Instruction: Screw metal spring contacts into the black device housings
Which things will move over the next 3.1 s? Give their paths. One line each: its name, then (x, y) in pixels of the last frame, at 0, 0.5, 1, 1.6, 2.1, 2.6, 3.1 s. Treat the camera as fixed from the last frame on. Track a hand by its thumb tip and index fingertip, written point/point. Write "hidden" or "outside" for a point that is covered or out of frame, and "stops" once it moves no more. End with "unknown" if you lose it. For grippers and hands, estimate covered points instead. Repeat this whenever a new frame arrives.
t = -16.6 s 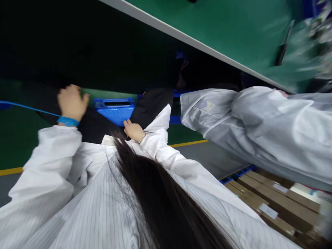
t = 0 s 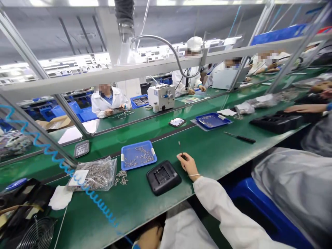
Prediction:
black-handled screwdriver: (183, 155) (175, 179) (178, 175) (176, 175) (204, 170) hidden hidden
right hand: (177, 155)/(179, 157) (164, 179)/(164, 181) (171, 177)/(172, 183) (172, 179)/(171, 168) (201, 163)/(200, 172) (162, 195)/(156, 194) (165, 195)/(161, 182)

